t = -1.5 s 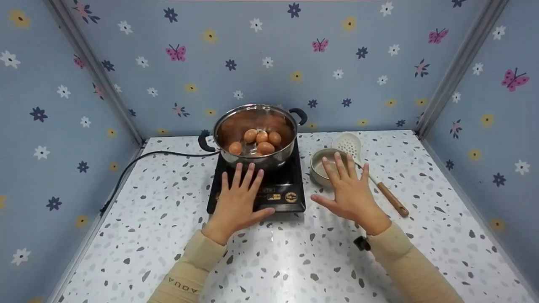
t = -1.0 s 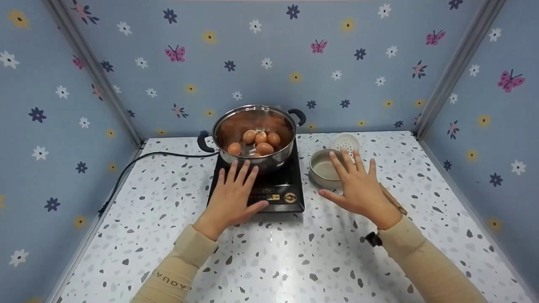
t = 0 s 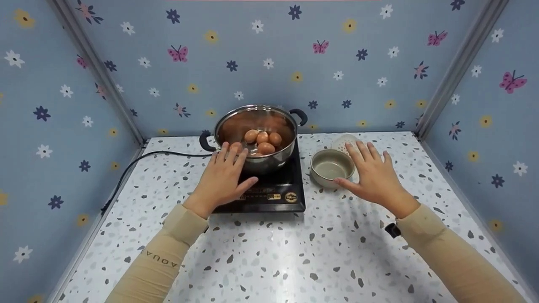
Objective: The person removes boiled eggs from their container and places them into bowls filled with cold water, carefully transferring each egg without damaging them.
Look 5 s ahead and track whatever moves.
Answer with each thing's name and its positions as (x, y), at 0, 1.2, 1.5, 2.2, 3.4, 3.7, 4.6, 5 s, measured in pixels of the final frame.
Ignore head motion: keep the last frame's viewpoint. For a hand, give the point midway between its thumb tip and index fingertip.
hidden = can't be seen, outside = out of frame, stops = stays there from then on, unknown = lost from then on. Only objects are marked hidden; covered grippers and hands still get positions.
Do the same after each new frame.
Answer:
left hand: (245, 159) (221, 142) (213, 140) (199, 134) (201, 132) (200, 132) (204, 139) (204, 137)
right hand: (335, 158) (353, 153) unknown

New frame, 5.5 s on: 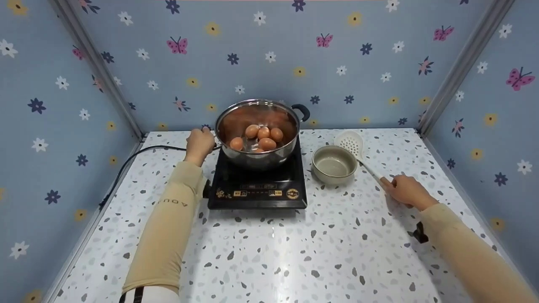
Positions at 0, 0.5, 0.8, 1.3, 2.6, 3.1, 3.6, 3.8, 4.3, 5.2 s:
white slotted spoon with wooden handle: (369, 169) (369, 170) (369, 169) (369, 169) (376, 160) (379, 150) (380, 140) (381, 137) (374, 127) (357, 112)
right hand: (380, 185) (378, 184) (376, 183) (376, 182) (383, 173) (387, 164) (390, 156) (391, 152) (388, 143) (376, 130)

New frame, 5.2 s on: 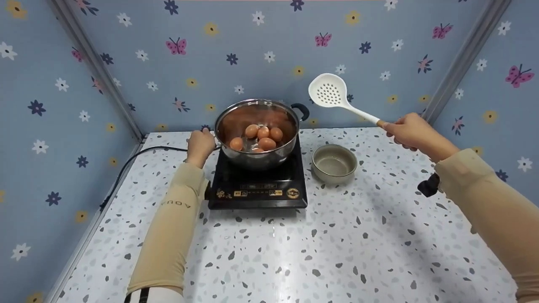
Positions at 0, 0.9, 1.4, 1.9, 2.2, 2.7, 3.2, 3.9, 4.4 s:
white slotted spoon with wooden handle: (356, 111) (332, 104) (318, 106) (304, 109) (296, 109) (287, 110) (282, 114) (274, 124) (273, 126)
right hand: (376, 128) (354, 120) (340, 121) (327, 121) (319, 121) (307, 119) (301, 119) (289, 125) (286, 128)

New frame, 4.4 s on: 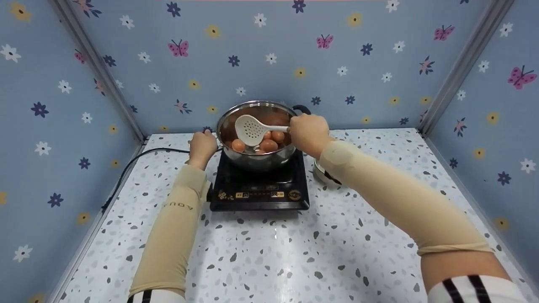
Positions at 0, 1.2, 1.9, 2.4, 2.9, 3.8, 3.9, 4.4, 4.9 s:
white slotted spoon with wooden handle: (275, 128) (273, 144) (272, 146) (273, 142) (281, 131) (305, 118) (307, 117) (317, 111) (331, 109)
brown egg: (238, 146) (238, 146) (236, 146) (240, 141) (248, 127) (269, 111) (271, 110) (282, 103) (296, 101)
right hand: (288, 129) (290, 135) (291, 142) (293, 140) (305, 131) (329, 120) (332, 119) (342, 115) (356, 114)

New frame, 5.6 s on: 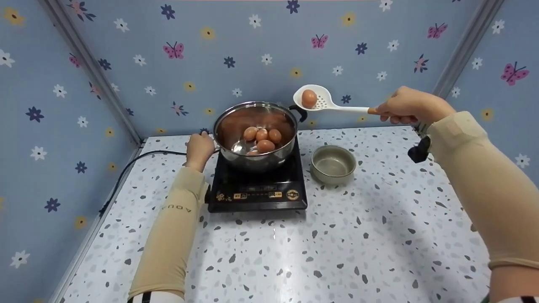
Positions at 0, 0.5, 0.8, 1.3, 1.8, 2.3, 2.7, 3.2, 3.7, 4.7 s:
white slotted spoon with wooden handle: (344, 109) (351, 115) (355, 116) (360, 129) (361, 138) (362, 150) (363, 158) stops
brown egg: (309, 98) (317, 103) (322, 103) (330, 116) (331, 125) (332, 137) (330, 148) (329, 156) (325, 160) (321, 167)
right hand: (369, 113) (374, 121) (377, 125) (382, 136) (384, 146) (385, 157) (388, 165) (390, 167) (388, 168) (384, 163)

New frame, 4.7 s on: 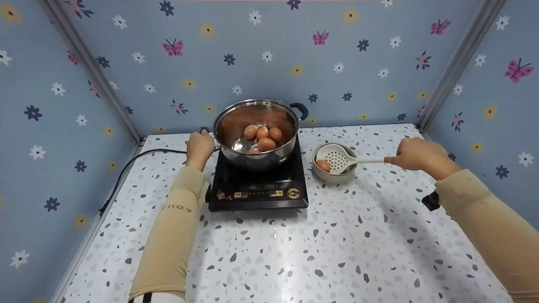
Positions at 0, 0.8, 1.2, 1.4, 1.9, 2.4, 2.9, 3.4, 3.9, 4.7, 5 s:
white slotted spoon with wooden handle: (364, 161) (368, 144) (369, 125) (366, 114) (354, 95) (331, 92) (316, 95) (302, 103) (298, 110) (296, 117) (291, 125)
right hand: (386, 161) (392, 148) (394, 137) (393, 127) (383, 107) (361, 102) (344, 104) (329, 106) (320, 110) (313, 115) (309, 118)

